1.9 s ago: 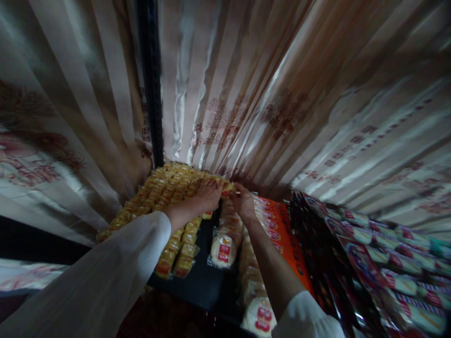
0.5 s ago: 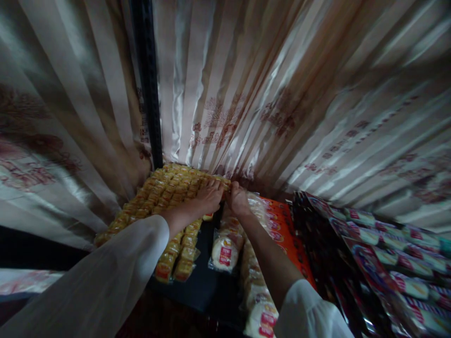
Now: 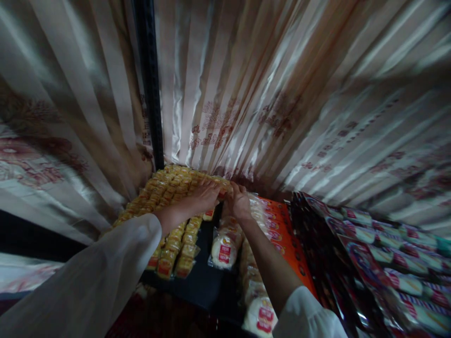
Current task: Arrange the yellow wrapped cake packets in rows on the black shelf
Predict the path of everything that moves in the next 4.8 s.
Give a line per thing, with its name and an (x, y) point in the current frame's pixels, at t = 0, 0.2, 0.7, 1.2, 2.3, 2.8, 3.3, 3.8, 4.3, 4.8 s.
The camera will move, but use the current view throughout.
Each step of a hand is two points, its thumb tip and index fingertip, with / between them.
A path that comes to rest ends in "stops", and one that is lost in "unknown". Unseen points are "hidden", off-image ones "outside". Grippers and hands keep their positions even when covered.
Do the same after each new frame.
yellow wrapped cake packet: (226, 191) (222, 193) (222, 193) (222, 201) (224, 193) stops
left hand: (218, 201)/(221, 188) (213, 195)/(218, 191) (211, 201)/(213, 202) (213, 200)/(213, 200) (214, 195)/(215, 193) (213, 193)/(215, 193) (214, 194)/(215, 195) (214, 195)/(215, 194) (214, 191)/(215, 193) (213, 199)/(216, 194)
right hand: (230, 192)/(229, 185) (227, 196)/(225, 194) (216, 210)/(216, 204) (230, 201)/(231, 195) (229, 194)/(223, 187) (226, 198)/(220, 189) (225, 198)/(221, 189) (222, 201)/(219, 198) (217, 214)/(208, 209) (229, 200)/(228, 193)

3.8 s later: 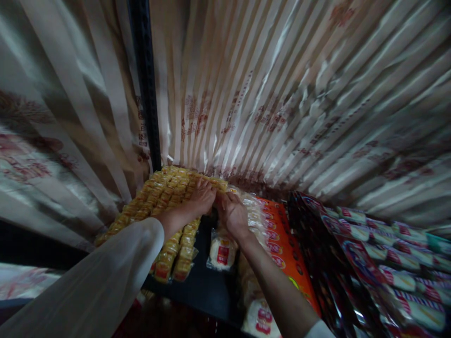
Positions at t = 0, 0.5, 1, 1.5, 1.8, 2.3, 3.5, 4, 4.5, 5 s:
left hand: (212, 196)/(213, 195) (212, 192)/(213, 193) (211, 199)/(214, 195) (212, 196)/(214, 195) (212, 195)/(214, 194) (215, 206)/(219, 206) (173, 321)/(182, 314) (176, 312)/(184, 305) outside outside/(195, 321)
right hand: (220, 201)/(217, 198) (215, 214)/(207, 209) (228, 200)/(226, 193) (225, 196)/(221, 191) (225, 198)/(222, 189) (229, 215)/(222, 205) (183, 319)/(181, 303) (186, 313)/(181, 300) outside/(167, 330) outside/(184, 330)

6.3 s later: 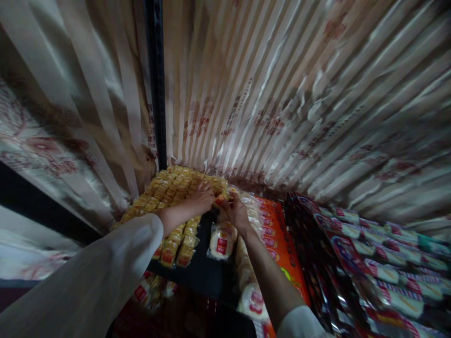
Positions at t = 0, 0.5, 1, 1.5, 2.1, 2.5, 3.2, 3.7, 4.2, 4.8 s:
yellow wrapped cake packet: hidden hidden hidden hidden hidden hidden hidden hidden (177, 299) (164, 330)
left hand: (210, 202)/(214, 204) (209, 200)/(210, 203) (209, 200)/(210, 203) (210, 201)/(211, 202) (215, 219)/(224, 220) outside (163, 310)/(172, 302) (186, 305)/(186, 294) (187, 300)/(187, 289) (155, 326)/(166, 298)
right hand: (224, 200)/(225, 194) (226, 204)/(223, 197) (223, 202)/(220, 196) (223, 201)/(222, 196) (225, 205)/(229, 195) (183, 308)/(181, 294) unknown

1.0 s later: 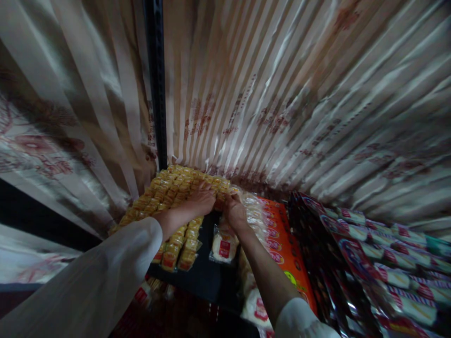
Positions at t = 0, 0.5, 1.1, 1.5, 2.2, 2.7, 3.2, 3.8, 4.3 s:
yellow wrapped cake packet: hidden hidden hidden hidden hidden hidden (179, 303) outside outside
left hand: (212, 201)/(212, 204) (212, 202)/(213, 203) (219, 223)/(229, 223) outside (164, 314)/(173, 306) (188, 310)/(188, 298) (189, 306)/(189, 293) (156, 334)/(168, 304) outside/(173, 337)
right hand: (226, 204)/(223, 197) (226, 202)/(225, 197) (229, 208)/(232, 196) (185, 316)/(183, 301) unknown

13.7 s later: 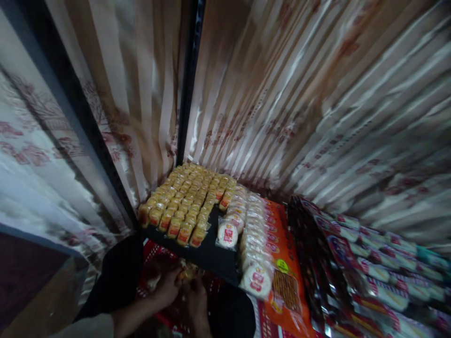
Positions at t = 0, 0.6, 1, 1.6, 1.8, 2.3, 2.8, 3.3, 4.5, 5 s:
yellow wrapped cake packet: (187, 272) (228, 259) (234, 201) (223, 196) (221, 197) (221, 196) (220, 195) (223, 203) stops
left hand: (178, 282)/(184, 270) (217, 272)/(220, 255) (233, 259)/(242, 245) (225, 231)/(228, 229) (223, 230)/(226, 229) (223, 230)/(223, 227) (222, 228)/(223, 227) (224, 274)/(227, 270) unknown

